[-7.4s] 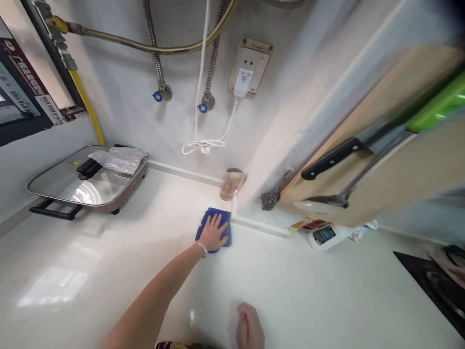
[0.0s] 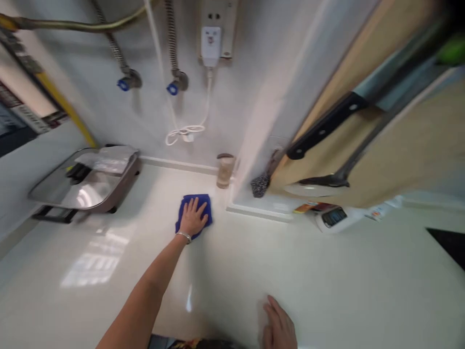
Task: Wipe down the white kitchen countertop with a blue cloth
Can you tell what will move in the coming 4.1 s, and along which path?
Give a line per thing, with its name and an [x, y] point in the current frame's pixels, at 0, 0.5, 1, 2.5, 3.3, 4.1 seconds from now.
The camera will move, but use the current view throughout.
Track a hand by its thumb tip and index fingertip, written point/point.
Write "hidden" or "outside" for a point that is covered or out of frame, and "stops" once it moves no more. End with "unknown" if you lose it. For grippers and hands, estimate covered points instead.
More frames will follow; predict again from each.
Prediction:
blue cleaning cloth: [194, 213] [197, 190] [195, 222] [294, 243] [258, 235] [195, 284]
left hand: [205, 216]/[205, 204] [209, 190]/[205, 181] [208, 223]/[208, 210] [309, 258]/[314, 245] [270, 248]/[274, 235] [209, 293]/[213, 270]
right hand: [271, 327]/[264, 308] [275, 324]/[267, 299] [274, 322]/[267, 302] [340, 332]/[337, 328] [342, 336]/[339, 331] [345, 343]/[342, 334]

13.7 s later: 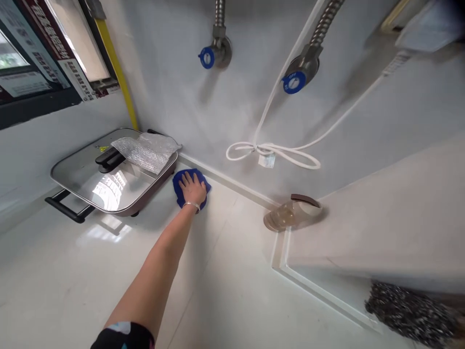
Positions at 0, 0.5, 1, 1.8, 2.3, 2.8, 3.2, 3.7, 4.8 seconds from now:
blue cleaning cloth: [191, 188] [190, 181] [242, 222] [242, 318] [251, 252] [250, 276] outside outside outside
left hand: [203, 183]/[194, 175] [205, 177]/[193, 169] [257, 228]/[254, 211] [257, 334]/[269, 311] [265, 257]/[267, 241] [266, 286]/[268, 264] outside outside outside

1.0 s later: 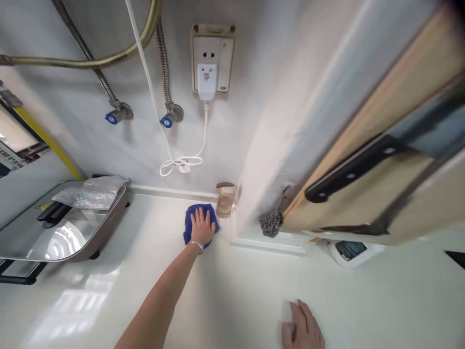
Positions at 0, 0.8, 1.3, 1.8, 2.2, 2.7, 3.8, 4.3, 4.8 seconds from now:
blue cleaning cloth: [201, 224] [214, 299] [211, 243] [214, 263] [239, 344] outside outside [333, 273] outside
left hand: [213, 223]/[207, 211] [228, 305]/[232, 282] [221, 242]/[221, 229] [227, 264]/[225, 247] outside/[262, 324] outside outside unknown

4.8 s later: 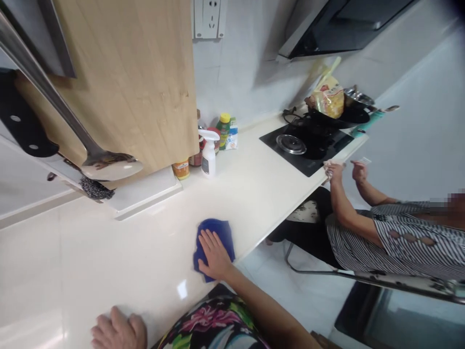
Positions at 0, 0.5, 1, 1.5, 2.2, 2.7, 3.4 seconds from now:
blue cleaning cloth: [214, 248] [257, 212] [237, 169] [231, 179] [195, 214] [126, 281] [178, 282]
left hand: [134, 313]/[114, 302] [135, 284]/[119, 278] unknown
right hand: [201, 262]/[200, 236] [244, 211]/[247, 199] [226, 170]/[229, 162] [222, 184]/[218, 175] [182, 220]/[184, 205] [111, 306]/[105, 279] [172, 294]/[164, 274]

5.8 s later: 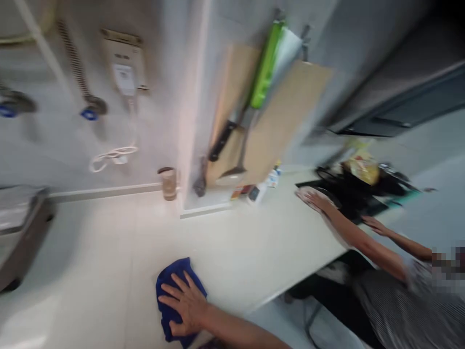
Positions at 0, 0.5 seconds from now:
blue cleaning cloth: [181, 299] [261, 271]
right hand: [170, 330]/[160, 299] [250, 273]/[247, 255]

